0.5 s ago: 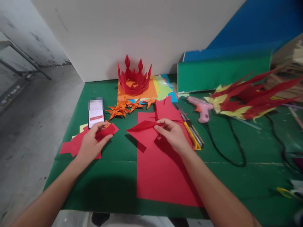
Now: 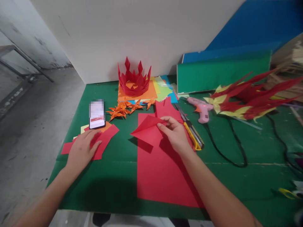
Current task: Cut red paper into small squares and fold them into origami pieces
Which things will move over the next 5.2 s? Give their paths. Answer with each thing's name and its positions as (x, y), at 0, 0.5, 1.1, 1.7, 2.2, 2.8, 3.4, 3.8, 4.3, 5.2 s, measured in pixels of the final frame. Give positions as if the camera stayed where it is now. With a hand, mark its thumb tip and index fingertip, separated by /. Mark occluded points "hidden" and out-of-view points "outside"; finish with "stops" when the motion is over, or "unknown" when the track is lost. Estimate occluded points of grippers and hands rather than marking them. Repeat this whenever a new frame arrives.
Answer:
red paper square: (147, 131) (150, 133) (147, 134) (142, 129) (147, 128) (146, 131) (145, 136) (142, 139) (142, 140) (144, 134)
left hand: (100, 138)/(99, 133) (147, 132)/(146, 124) (148, 133)/(147, 127) (137, 122)/(138, 118) (140, 129)/(145, 126) (143, 131)/(137, 130) (145, 133)/(141, 129) (145, 130)/(140, 133) (144, 130)/(140, 132) (139, 125)/(135, 130)
right hand: (157, 123)/(159, 121) (155, 124)/(159, 119) (152, 126)/(159, 115) (155, 134)/(143, 129) (151, 129)/(152, 134) (147, 132)/(154, 136) (147, 132)/(150, 135) (146, 133)/(149, 138) (145, 133)/(150, 138) (148, 131)/(151, 127)

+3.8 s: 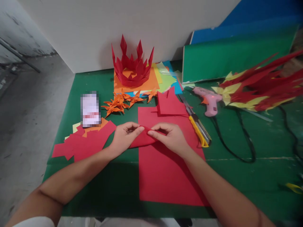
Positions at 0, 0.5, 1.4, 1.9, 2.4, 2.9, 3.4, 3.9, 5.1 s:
red paper square: (144, 137) (144, 138) (146, 133) (148, 130) (142, 129) (144, 132) (145, 133) (144, 130) (153, 119)
left hand: (147, 128)/(141, 131) (146, 127)/(141, 129) (141, 123)/(136, 127) (140, 122)/(135, 127) (135, 118)/(130, 124) (140, 123)/(134, 128) (137, 123)/(134, 126) (134, 121)/(131, 123) (143, 125)/(132, 117)
right hand: (148, 131)/(151, 136) (147, 131)/(152, 136) (151, 129)/(154, 123) (144, 133)/(146, 137) (143, 134)/(149, 141) (143, 137)/(143, 139) (145, 136)/(148, 143) (159, 124)/(163, 133) (162, 120)/(170, 112)

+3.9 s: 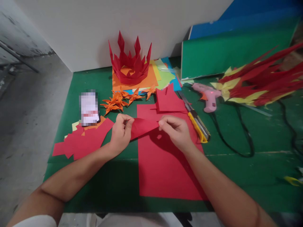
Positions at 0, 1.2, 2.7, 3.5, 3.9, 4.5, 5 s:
red paper square: (143, 127) (151, 116) (150, 120) (150, 122) (149, 124) (148, 130) (149, 134)
left hand: (133, 119)/(130, 120) (141, 123)/(130, 114) (137, 120)/(136, 115) (143, 126)/(141, 120) (145, 128)/(144, 122) (146, 129)/(145, 129) (146, 129)/(145, 131)
right hand: (157, 121)/(162, 130) (160, 117)/(168, 109) (159, 119)/(161, 107) (157, 126)/(153, 117) (153, 128)/(151, 120) (149, 129)/(147, 122) (149, 127)/(146, 125)

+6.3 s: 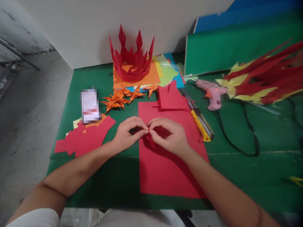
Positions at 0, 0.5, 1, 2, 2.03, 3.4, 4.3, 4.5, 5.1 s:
red paper square: (151, 136) (152, 135) (150, 133) (145, 129) (146, 129) (145, 126) (152, 126) (150, 129) (149, 132)
left hand: (149, 130)/(148, 131) (149, 131)/(148, 132) (149, 129)/(145, 128) (147, 124)/(140, 125) (147, 123)/(140, 124) (144, 122)/(146, 119) (152, 137)/(152, 136) (155, 134)/(149, 139) (148, 129)/(145, 133)
right hand: (152, 129)/(151, 132) (152, 131)/(151, 134) (150, 129)/(149, 128) (149, 125)/(149, 124) (149, 125)/(149, 123) (161, 119)/(150, 118) (151, 125)/(150, 126) (149, 127)/(149, 129) (149, 127)/(151, 131)

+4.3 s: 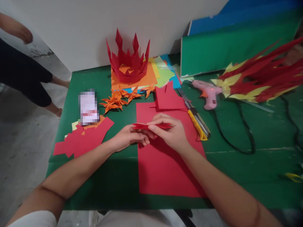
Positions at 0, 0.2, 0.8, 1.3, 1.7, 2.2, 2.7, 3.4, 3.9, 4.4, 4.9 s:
red paper square: (150, 126) (148, 129) (147, 132) (150, 125) (144, 126) (143, 126) (146, 130) (142, 122) (150, 128) (145, 126) (144, 126)
left hand: (149, 137)/(150, 136) (152, 134)/(147, 139) (146, 129)/(143, 133) (143, 122)/(141, 127) (145, 129)/(141, 127) (148, 128)/(140, 129) (149, 135)/(145, 126) (145, 128)/(137, 127) (147, 135)/(143, 130) (142, 122)/(141, 120) (142, 121)/(140, 120)
right hand: (148, 125)/(148, 126) (146, 128)/(146, 129) (146, 128)/(149, 131) (147, 128)/(149, 125) (142, 132)/(150, 135) (144, 127)/(150, 135) (153, 118)/(156, 127) (145, 128)/(148, 127) (149, 130)/(145, 120) (153, 123)/(146, 118) (152, 124)/(145, 116)

